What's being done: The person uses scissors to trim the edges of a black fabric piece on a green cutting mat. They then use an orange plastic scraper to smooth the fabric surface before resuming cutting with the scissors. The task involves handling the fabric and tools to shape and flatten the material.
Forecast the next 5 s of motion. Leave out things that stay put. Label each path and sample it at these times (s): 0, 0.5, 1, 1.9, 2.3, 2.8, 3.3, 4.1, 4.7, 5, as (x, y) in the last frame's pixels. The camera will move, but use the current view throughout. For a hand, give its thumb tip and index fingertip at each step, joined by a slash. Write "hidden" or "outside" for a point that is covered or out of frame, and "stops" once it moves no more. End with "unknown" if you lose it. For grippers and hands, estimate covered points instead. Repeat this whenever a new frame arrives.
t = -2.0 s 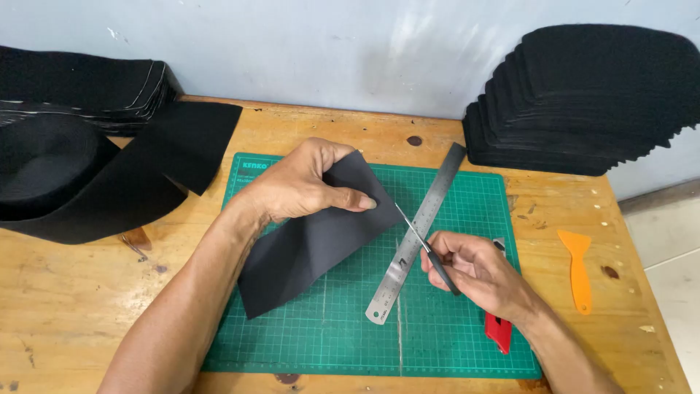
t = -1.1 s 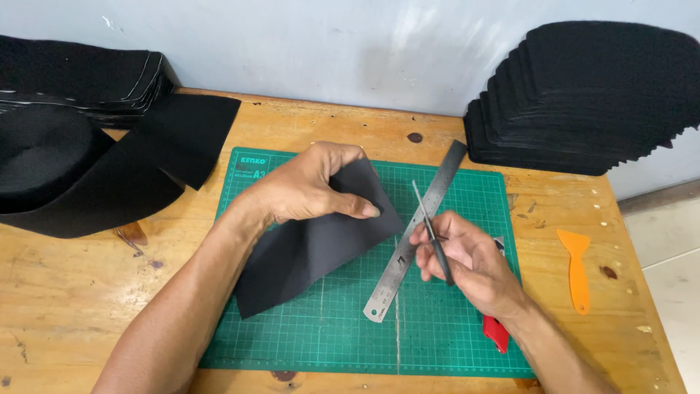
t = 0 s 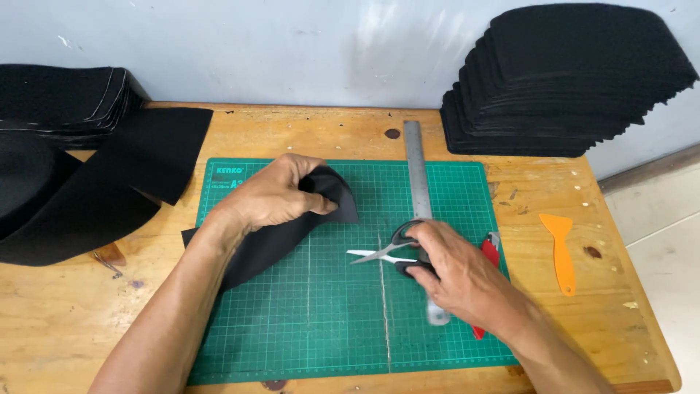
black rectangular fabric piece: (276, 239) (302, 262) (326, 259) (297, 217) (308, 220) (310, 218) stops
black-handled scissors: (394, 253) (411, 203) (421, 191) (465, 245) (476, 205) (506, 217) (449, 180) (396, 233) stops
steel ruler: (423, 216) (444, 198) stops
red utility knife: (489, 257) (489, 257) (489, 257) (489, 257) (489, 257) (507, 228) (437, 195) (449, 214) stops
left hand: (332, 209)/(327, 204) (367, 237)/(369, 207) (401, 244)/(369, 188) (350, 186)/(350, 176) (359, 192)/(353, 186) (358, 193)/(353, 187) (358, 196)/(360, 174) (362, 190)/(356, 182) (356, 181)/(349, 177) (356, 182)/(349, 174)
right hand: (408, 273)/(407, 243) (402, 233)/(422, 201) (399, 211)/(414, 199) (478, 276)/(489, 242) (479, 230)/(503, 202) (505, 248)/(533, 226) (452, 205)/(471, 179) (403, 249)/(412, 277) (400, 243)/(408, 271) (401, 247)/(407, 274)

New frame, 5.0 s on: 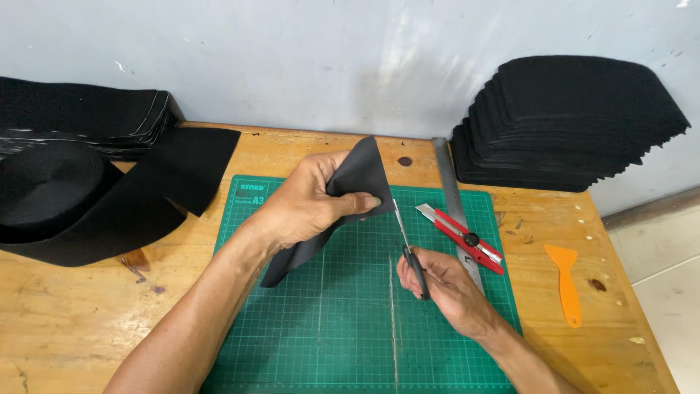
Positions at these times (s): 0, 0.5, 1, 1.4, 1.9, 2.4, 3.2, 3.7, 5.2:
black rectangular fabric piece: (331, 230) (330, 232) (332, 240) (332, 241) (332, 242) (333, 244) (336, 244) (336, 245) (343, 242)
left hand: (376, 202)/(371, 195) (385, 208)/(379, 195) (385, 206)/(381, 198) (385, 208)/(379, 202) (384, 210)/(373, 207) (387, 212)/(380, 206) (389, 217)/(383, 212) (392, 220)/(385, 217) (390, 213)/(384, 215)

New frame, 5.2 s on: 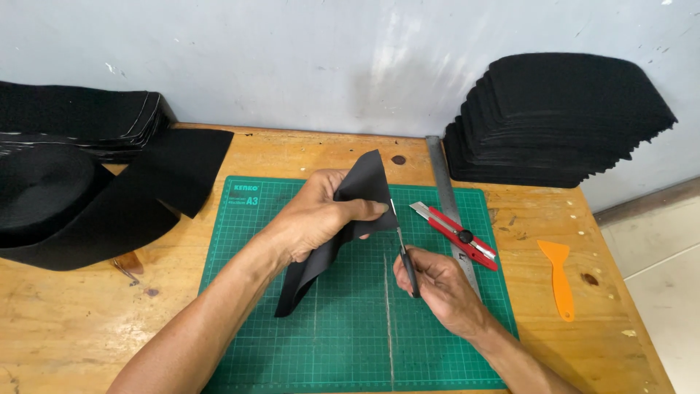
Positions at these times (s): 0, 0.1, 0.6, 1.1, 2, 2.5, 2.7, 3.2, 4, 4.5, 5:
black rectangular fabric piece: (336, 241) (337, 238) (347, 235) (348, 238) (349, 239) (351, 243) (352, 244) (351, 247) (352, 251) (341, 249) (341, 250)
black-handled scissors: (402, 250) (403, 248) (407, 248) (408, 250) (409, 251) (409, 248) (409, 247) (410, 247) (435, 230) (412, 252) (416, 253)
left hand: (382, 211)/(376, 213) (382, 202)/(378, 202) (386, 207)/(382, 191) (387, 211)/(378, 201) (390, 214)/(380, 202) (394, 219)/(390, 208) (394, 221)/(387, 211) (396, 223)/(387, 210) (391, 215)/(376, 208) (385, 206)/(371, 204) (385, 209)/(373, 205)
right hand: (403, 267)/(407, 292) (404, 266)/(406, 291) (415, 266)/(416, 293) (412, 267)/(411, 294) (416, 270)/(410, 293) (417, 267)/(415, 293) (408, 265)/(405, 286) (410, 267)/(408, 289) (428, 256)/(418, 253) (409, 276)/(410, 288) (417, 277)/(404, 287)

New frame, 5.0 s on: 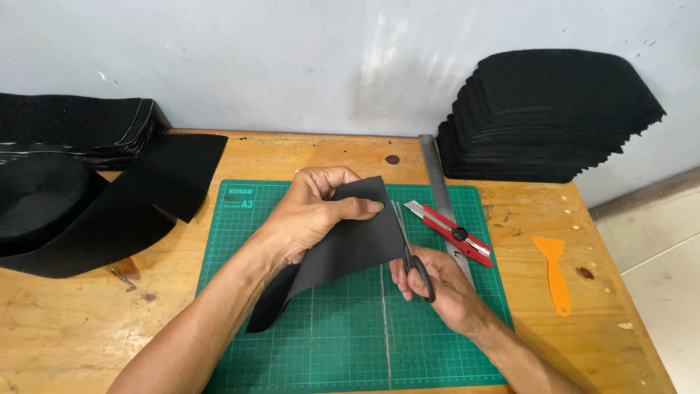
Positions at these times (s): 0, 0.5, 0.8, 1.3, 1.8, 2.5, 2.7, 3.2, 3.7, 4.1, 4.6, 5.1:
black rectangular fabric piece: (334, 251) (332, 254) (332, 254) (335, 257) (334, 255) (336, 259) (337, 260) (341, 261) (343, 263) stops
black-handled scissors: (409, 252) (405, 253) (404, 253) (406, 253) (404, 250) (406, 253) (407, 251) (408, 253) (410, 252) (409, 250) (410, 250) (441, 219)
left hand: (377, 208)/(364, 205) (380, 212)/(369, 211) (380, 212)/(371, 210) (382, 213)/(370, 212) (380, 207)/(369, 212) (382, 209)/(373, 213) (383, 211)/(375, 217) (386, 205)/(382, 217) (387, 209)/(384, 219) (387, 212)/(382, 221) (390, 215)/(381, 227) (383, 213)/(383, 212)
right hand: (409, 275)/(398, 285) (398, 275)/(403, 289) (399, 268)/(406, 294) (400, 273)/(412, 293) (408, 269)/(405, 291) (395, 275)/(399, 285) (403, 262)/(407, 287) (402, 266)/(410, 288) (403, 266)/(410, 288) (409, 262)/(409, 289) (408, 263)/(409, 286) (430, 234)/(419, 241)

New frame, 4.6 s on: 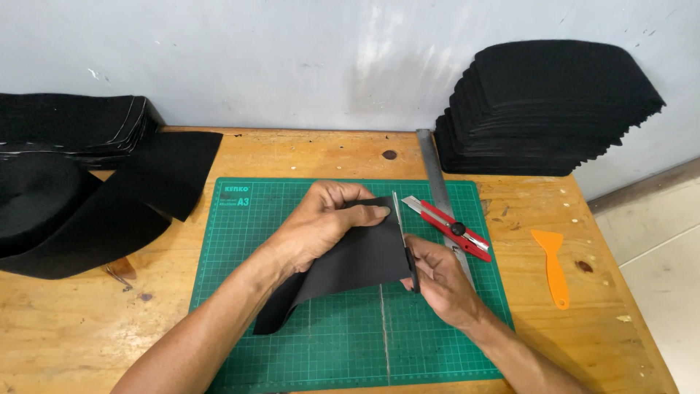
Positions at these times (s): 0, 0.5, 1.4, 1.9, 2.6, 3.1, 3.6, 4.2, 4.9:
black rectangular fabric piece: (339, 263) (339, 263) (325, 263) (321, 256) (328, 252) (332, 253) (344, 202) (276, 262) (351, 255)
black-handled scissors: (407, 246) (439, 214) (453, 203) (482, 191) (481, 189) (475, 194) (499, 210) (485, 225) (488, 231)
left hand: (386, 211)/(378, 224) (380, 208)/(380, 208) (346, 188)/(354, 197) (329, 184)/(343, 166) (342, 188)/(353, 178) (338, 187)/(351, 183) (334, 166)/(350, 155) (249, 287)/(239, 269) (330, 337)/(342, 311)
right hand: (406, 260)/(407, 282) (427, 230)/(417, 236) (430, 216)/(429, 211) (461, 202)/(471, 213) (466, 205)/(468, 210) (470, 210)/(476, 206) (498, 221)/(516, 216) (493, 243)/(497, 246) (582, 260)/(580, 261)

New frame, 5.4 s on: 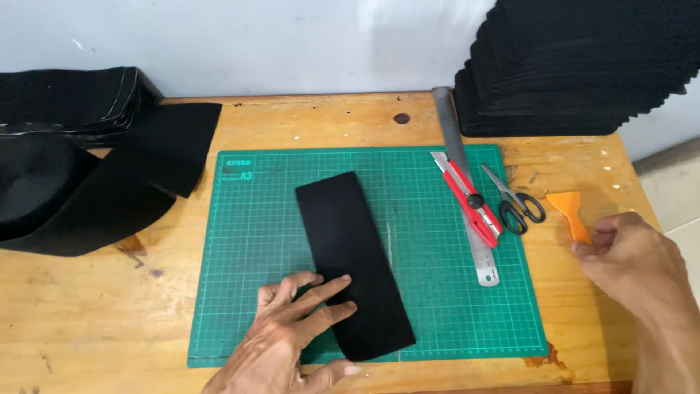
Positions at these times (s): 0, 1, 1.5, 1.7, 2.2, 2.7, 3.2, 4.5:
black rectangular fabric piece: (354, 265) (362, 242) stops
orange plastic scraper: (572, 214) (398, 248) (379, 150) (399, 200) (366, 157) (357, 181) (375, 261) (392, 249)
left hand: (355, 369)/(355, 307) (372, 337)/(372, 292) (373, 333)/(376, 290) (374, 336)/(369, 290) (371, 337)/(364, 294) (367, 328)/(362, 294) stops
right hand: (573, 244)/(600, 234) (409, 278)/(399, 244) (394, 158)/(388, 149) (412, 222)/(397, 207) (375, 174)/(363, 161) (368, 205)/(359, 187) (387, 304)/(370, 266) (408, 291)/(389, 251)

